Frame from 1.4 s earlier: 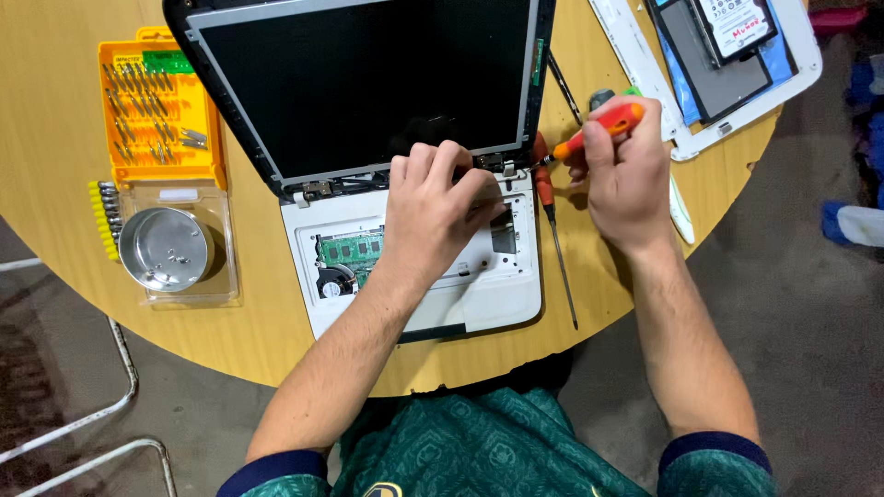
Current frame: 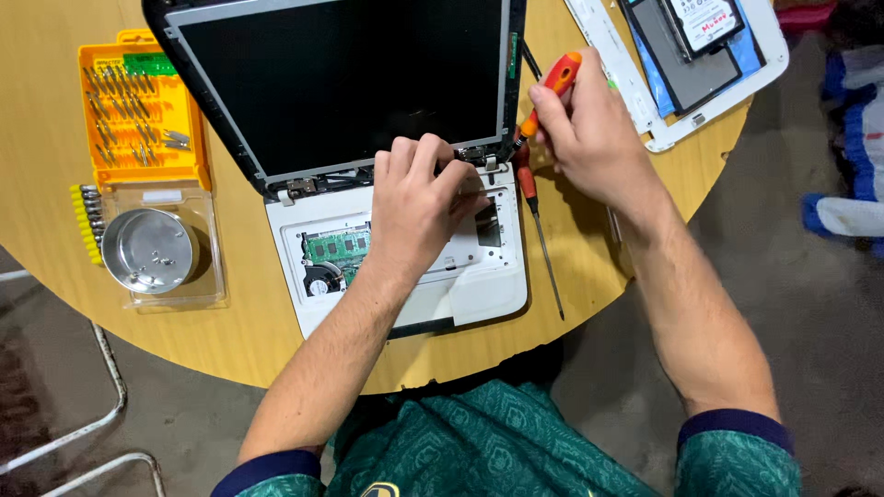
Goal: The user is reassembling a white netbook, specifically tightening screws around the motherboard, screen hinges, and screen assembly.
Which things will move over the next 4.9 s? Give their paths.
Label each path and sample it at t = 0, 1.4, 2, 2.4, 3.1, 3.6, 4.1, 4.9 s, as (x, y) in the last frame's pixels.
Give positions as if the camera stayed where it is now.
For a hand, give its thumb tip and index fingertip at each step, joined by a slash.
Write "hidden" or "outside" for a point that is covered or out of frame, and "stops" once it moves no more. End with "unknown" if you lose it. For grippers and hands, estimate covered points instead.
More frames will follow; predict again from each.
orange and red bit screwdriver: (544, 99) (581, 119) (585, 129) (580, 132) (558, 138) (544, 130) (538, 104) (520, 69)
long red-handled screwdriver: (536, 218) (564, 202) stops
left hand: (486, 188)/(463, 177) (485, 188)/(471, 172) (489, 201)/(494, 175) (506, 209)/(513, 198) (471, 163)/(468, 164) (473, 164)/(468, 165) (486, 187)/(471, 176) (481, 175)/(461, 181)
right hand: (535, 87)/(552, 98) (577, 97)/(574, 107) (578, 114)/(603, 104) (576, 118)/(599, 107) (538, 127)/(555, 121) (544, 115)/(548, 111) (527, 85)/(535, 87) (509, 57)/(517, 58)

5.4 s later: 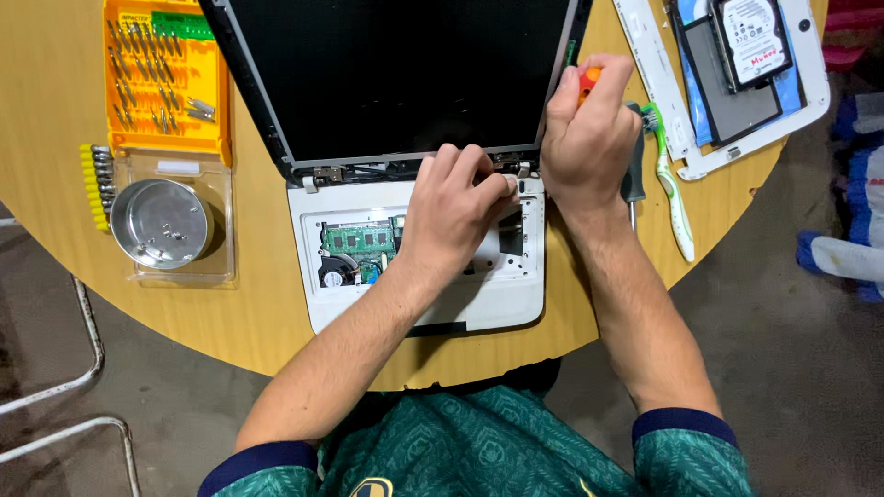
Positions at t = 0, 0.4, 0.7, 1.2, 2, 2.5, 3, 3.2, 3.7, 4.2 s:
orange and red bit screwdriver: (583, 90) (573, 74) (577, 73) (590, 101) (478, 168) (462, 168) (458, 143) (449, 117) (477, 140) (531, 149)
left hand: (514, 186)/(498, 189) (519, 186)/(495, 189) (516, 183)/(497, 190) (514, 184)/(497, 189) (247, 129)/(205, 100) (262, 125)/(287, 160) (271, 125)/(289, 163) (271, 127)/(287, 162) (277, 128)/(302, 157) (274, 117)/(316, 128)
right hand: (571, 70)/(580, 70) (562, 61)/(575, 60) (559, 62)/(574, 60) (578, 78)/(584, 82) (463, 156)/(491, 141) (442, 141)/(469, 143) (445, 112)/(460, 121) (430, 100)/(445, 103) (466, 110)/(483, 110) (551, 116)/(547, 132)

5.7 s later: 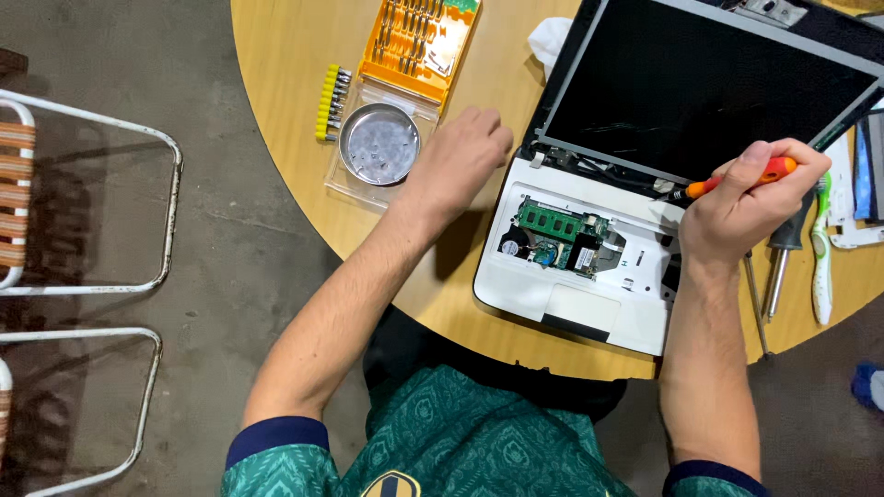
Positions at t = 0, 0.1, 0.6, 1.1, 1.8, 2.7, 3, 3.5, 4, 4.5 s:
orange and red bit screwdriver: (732, 178) (736, 178) (741, 180) (744, 181) (713, 184) (711, 157) (706, 143) (708, 165) (704, 174) (709, 133)
left hand: (490, 155)/(490, 151) (478, 158)/(490, 142) (485, 169)/(475, 167) (474, 172)/(474, 170) (429, 140)/(439, 140) (558, 76)/(560, 101) stops
right hand: (768, 148)/(760, 157) (770, 150)/(762, 157) (775, 151)/(767, 158) (777, 150)/(770, 158) (716, 159)/(731, 165) (712, 132)/(725, 140) (706, 123)/(712, 131) (722, 136)/(728, 135) (729, 140)/(728, 151) (714, 107)/(715, 117)

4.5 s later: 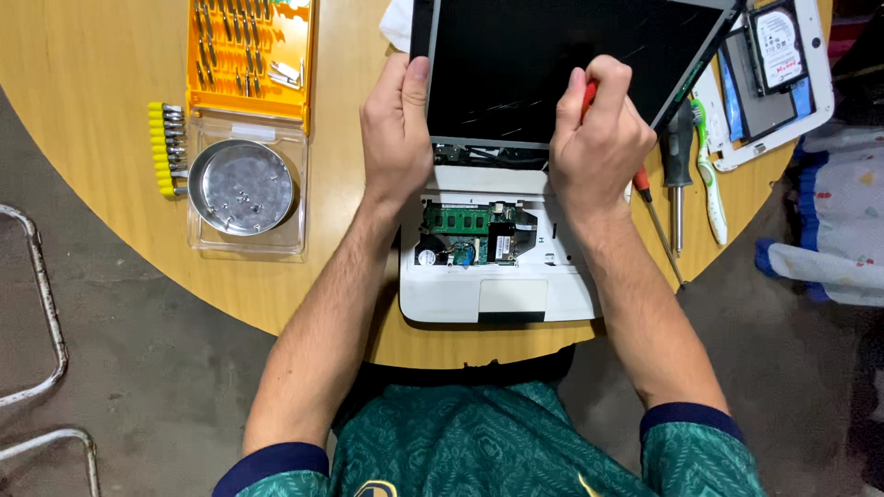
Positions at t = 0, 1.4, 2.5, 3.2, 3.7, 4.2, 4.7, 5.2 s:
orange and red bit screwdriver: (586, 99) (601, 86) (608, 171) (592, 134) (598, 162) (588, 203) (564, 223) (705, 246)
small metal screwdriver bit: hidden hidden hidden hidden hidden hidden (552, 175) (647, 211)
left hand: (419, 69)/(432, 92) (420, 64)/(432, 86) (421, 71)/(426, 114) (425, 71)/(426, 113) (424, 74)/(424, 114) (427, 76)/(435, 105) (426, 75)/(431, 108) (410, 81)/(414, 113)
right hand: (585, 71)/(588, 81) (584, 76)/(607, 63) (586, 153)/(627, 154) (570, 106)/(595, 120) (574, 135)/(595, 157) (576, 179)/(585, 200) (548, 210)/(564, 222) (685, 219)/(712, 237)

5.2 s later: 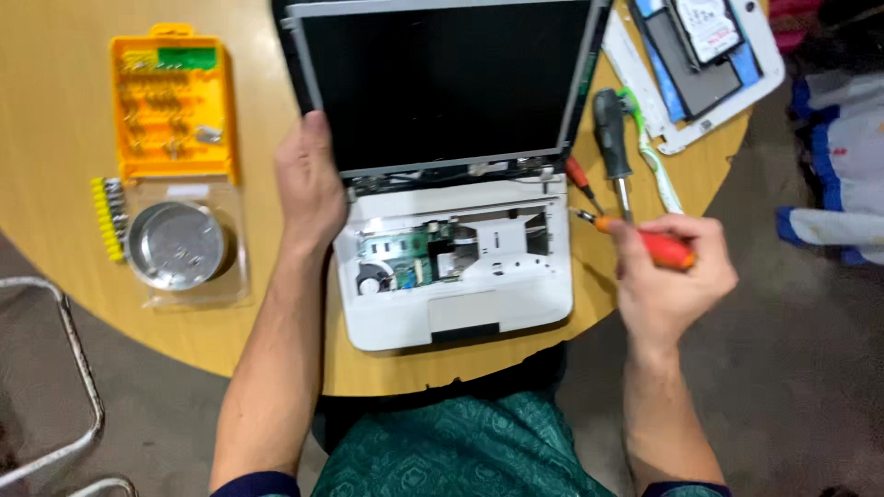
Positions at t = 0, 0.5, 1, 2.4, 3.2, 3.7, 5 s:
orange and red bit screwdriver: (635, 239) (645, 203) (614, 175) hidden (604, 174) (666, 200) (596, 240)
white netbook: (450, 166) (448, 165) (448, 165) (448, 165) (448, 165) (448, 165) (405, 180)
small metal screwdriver bit: (573, 211) (590, 183) (577, 170) hidden (569, 177) hidden (544, 238)
left hand: (313, 122)/(332, 150) (353, 167)/(322, 143) (570, 253)/(560, 223) (559, 246)/(558, 213) (559, 242)/(563, 215) (562, 251)/(563, 219) (484, 256)/(502, 222)
right hand: (610, 214)/(642, 229) (637, 203)/(658, 190) (606, 176)/(608, 162) (604, 193)/(590, 178) (592, 178)/(592, 166) (650, 204)/(650, 185) (573, 241)/(559, 221)

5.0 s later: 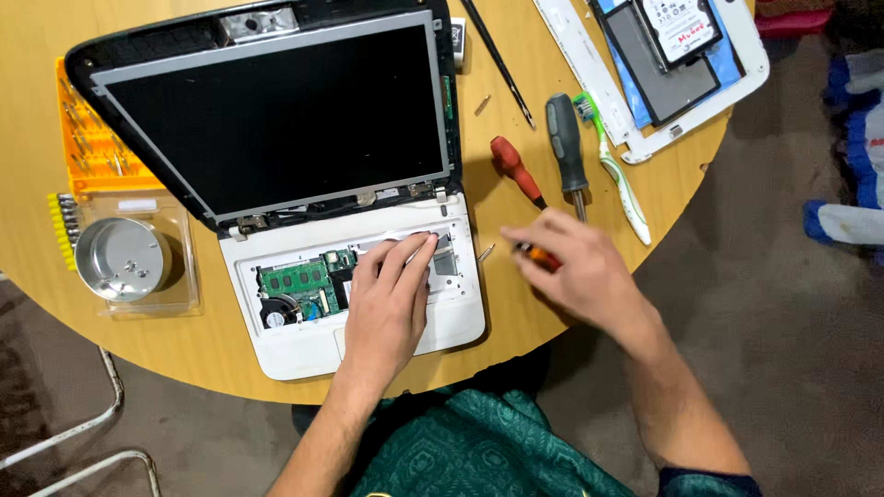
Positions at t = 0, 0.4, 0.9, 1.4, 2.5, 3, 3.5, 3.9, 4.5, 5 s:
orange and red bit screwdriver: (539, 255) (510, 265) (545, 313) (474, 315) (434, 327) (389, 352) (180, 375) (163, 348) (148, 343) (116, 307)
white netbook: (334, 197) (344, 181) stops
small metal screwdriver bit: (486, 253) (495, 270) (509, 296) (430, 307) (412, 325) hidden hidden hidden (186, 307) (163, 268)
left hand: (419, 272)/(434, 238) (451, 267)/(461, 234) (511, 309)/(511, 293) (430, 309)/(426, 304) (415, 322)/(422, 301) (372, 337)/(365, 330) (201, 369)/(211, 322) (180, 324)/(165, 311) (162, 339)/(131, 319) (142, 298)/(122, 293)
right hand: (516, 256)/(502, 235) (500, 260)/(501, 256) (512, 295)/(517, 293) (456, 321)/(447, 278) (437, 318)/(423, 295) (347, 366)/(363, 356) (178, 378)/(187, 367) (210, 313)/(197, 292) (189, 299)/(177, 310) (228, 350)/(224, 304)

